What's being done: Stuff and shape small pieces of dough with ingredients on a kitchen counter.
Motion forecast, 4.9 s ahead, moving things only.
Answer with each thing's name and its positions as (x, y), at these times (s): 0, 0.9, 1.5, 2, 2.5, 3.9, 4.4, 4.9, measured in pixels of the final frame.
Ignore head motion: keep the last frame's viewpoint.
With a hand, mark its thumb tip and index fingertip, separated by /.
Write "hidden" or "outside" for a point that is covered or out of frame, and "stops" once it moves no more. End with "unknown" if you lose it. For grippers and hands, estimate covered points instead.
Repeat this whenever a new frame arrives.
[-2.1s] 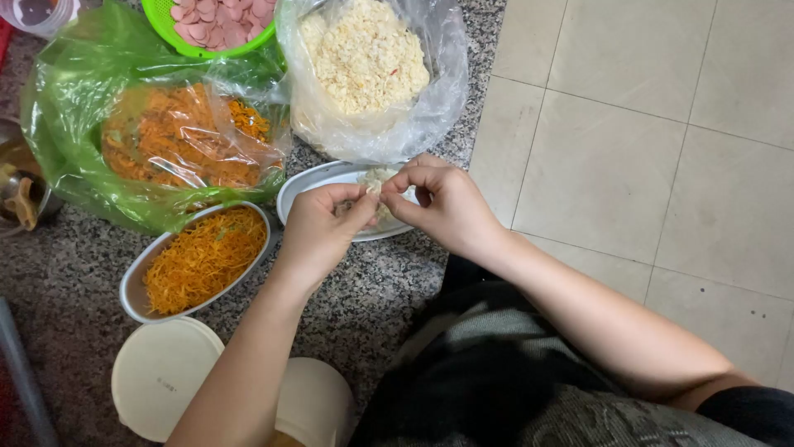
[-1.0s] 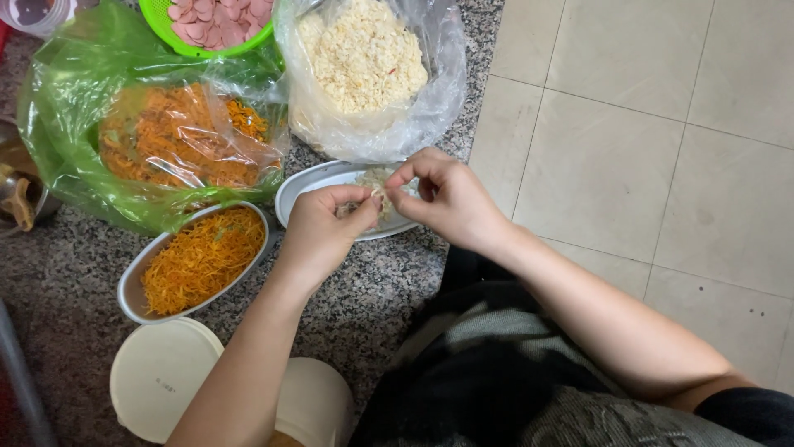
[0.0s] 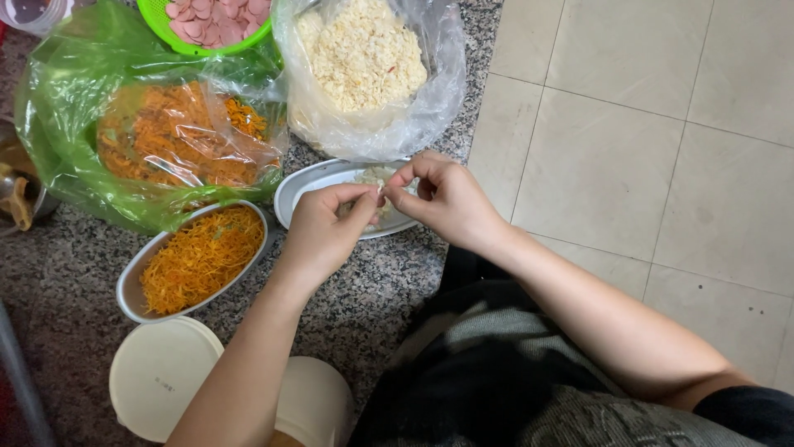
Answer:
small clump of pale shredded food: (380, 187) (353, 209) (352, 207) (353, 207) (343, 201) (362, 214) (360, 210) (345, 194)
left hand: (380, 200)/(388, 193) (383, 201)/(375, 197) (381, 201)/(380, 201) (382, 207)/(381, 206) (373, 197)/(373, 196) (358, 202)/(367, 166) (363, 197)/(366, 164) (372, 195)/(360, 163)
right hand: (391, 195)/(393, 192) (388, 201)/(392, 199) (388, 200)/(391, 199) (387, 200)/(391, 200) (413, 171)/(413, 174) (395, 195)/(394, 182) (398, 189)/(402, 189) (401, 185)/(404, 187)

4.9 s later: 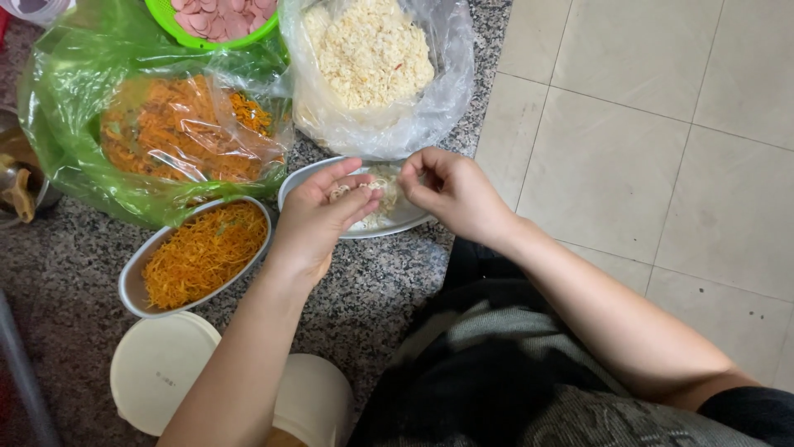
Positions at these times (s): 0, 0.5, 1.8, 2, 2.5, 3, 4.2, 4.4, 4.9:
small clump of pale shredded food: (344, 192) (372, 191) (354, 210) (358, 210) (359, 210) (368, 213) (376, 195) (377, 198) (361, 207)
left hand: (371, 194)/(359, 161) (379, 194)/(368, 168) (361, 174)/(364, 163) (364, 175)/(367, 162) (359, 176)/(369, 163) (379, 199)/(372, 163) (379, 199)/(366, 168) (377, 200)/(367, 170) (353, 165)/(362, 162)
right hand: (400, 184)/(403, 186) (393, 191)/(396, 189) (404, 184)/(401, 179) (392, 189)/(392, 177) (405, 181)/(406, 161) (393, 198)/(393, 198) stops

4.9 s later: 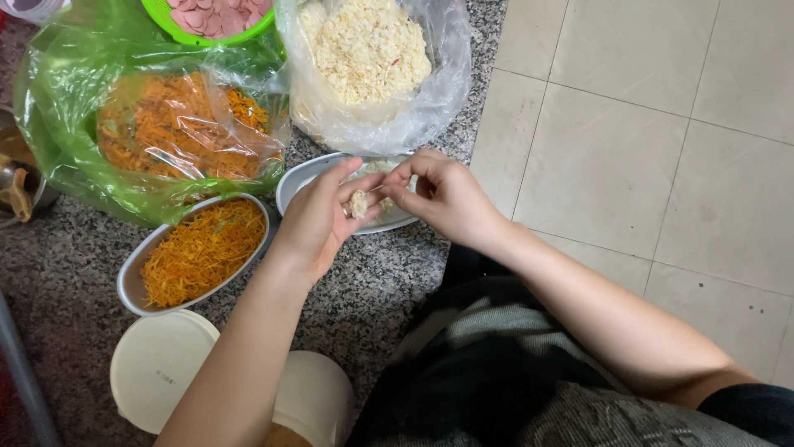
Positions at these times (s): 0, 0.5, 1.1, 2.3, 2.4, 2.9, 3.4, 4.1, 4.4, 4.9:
small clump of pale shredded food: (359, 204) (373, 191) (355, 212) (377, 187) (378, 186) (374, 190) (372, 204) (376, 188) stops
left hand: (351, 161)/(359, 158) (375, 200)/(378, 170) (373, 189)/(378, 172) (377, 191)/(381, 188) (375, 191)/(380, 189) (370, 181)/(378, 182) (364, 180)/(371, 167) (375, 189)/(379, 172) (380, 189)/(379, 171) (374, 186)/(375, 172)
right hand: (388, 191)/(389, 190) (387, 191)/(388, 189) (408, 181)/(402, 164) (395, 190)/(393, 179) (388, 194)/(388, 184) (406, 175)/(403, 170) (379, 207)/(380, 200) (401, 175)/(393, 166) (391, 190)/(393, 187) (393, 191)/(396, 189)

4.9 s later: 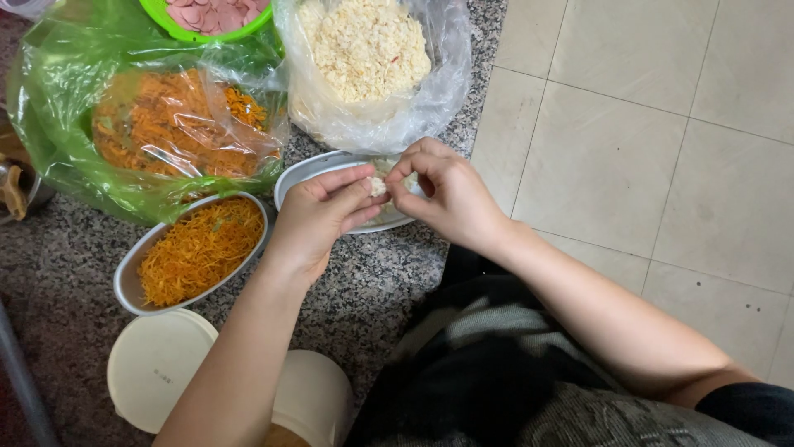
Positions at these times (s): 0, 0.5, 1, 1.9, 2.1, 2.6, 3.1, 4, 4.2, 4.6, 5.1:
small clump of pale shredded food: (377, 186) (352, 206) (372, 184) (375, 187) (374, 184) (364, 200) (384, 194) (376, 189) stops
left hand: (372, 184)/(373, 170) (367, 177)/(373, 180) (378, 188)/(381, 187) (379, 195)/(382, 194) (369, 185)/(374, 185) (363, 191)/(373, 164) (381, 200)/(375, 169) (380, 191)/(379, 191) stops
right hand: (391, 189)/(395, 187) (405, 170)/(401, 173) (391, 188)/(389, 185) (389, 190)/(390, 191) (406, 178)/(408, 177) (391, 192)/(391, 186) (394, 187)/(395, 185) (402, 177)/(403, 179) (402, 187)/(400, 177) (393, 190)/(393, 186) (393, 187)/(395, 188)

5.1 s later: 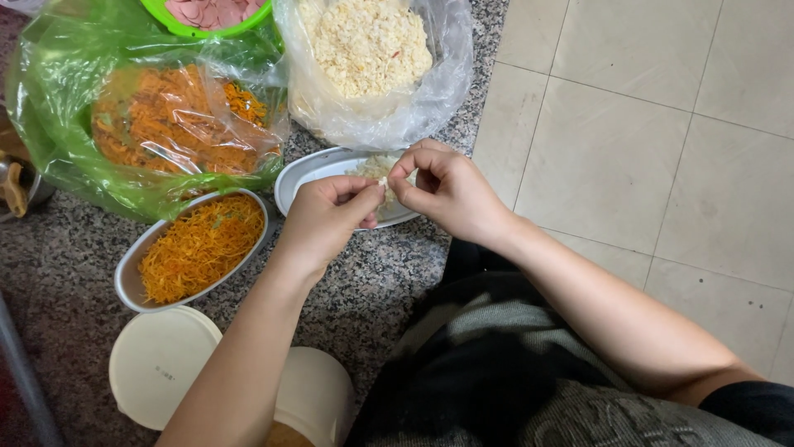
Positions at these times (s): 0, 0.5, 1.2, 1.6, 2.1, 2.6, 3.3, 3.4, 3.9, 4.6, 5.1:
left hand: (382, 189)/(383, 186) (384, 189)/(383, 191) (374, 192)/(376, 192) (376, 184)/(372, 173) (377, 199)/(370, 160) (378, 191)/(361, 162) (378, 191)/(368, 167) stops

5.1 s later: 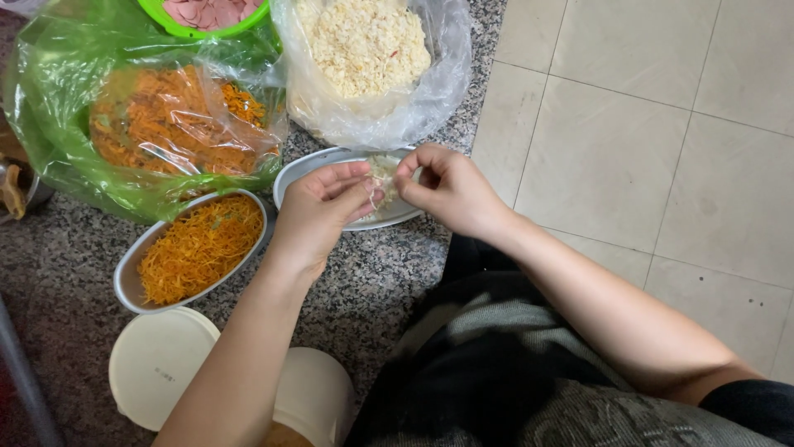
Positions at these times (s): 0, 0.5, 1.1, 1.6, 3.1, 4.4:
left hand: (376, 185)/(371, 169) (379, 186)/(371, 171) (377, 179)/(371, 169) (384, 180)/(382, 176) (387, 195)/(387, 195) (376, 181)/(352, 161)
right hand: (396, 184)/(398, 181) (393, 187)/(395, 184) (391, 193)/(390, 192) (391, 186)/(390, 185) (393, 193)/(388, 194) (443, 95)/(430, 85)

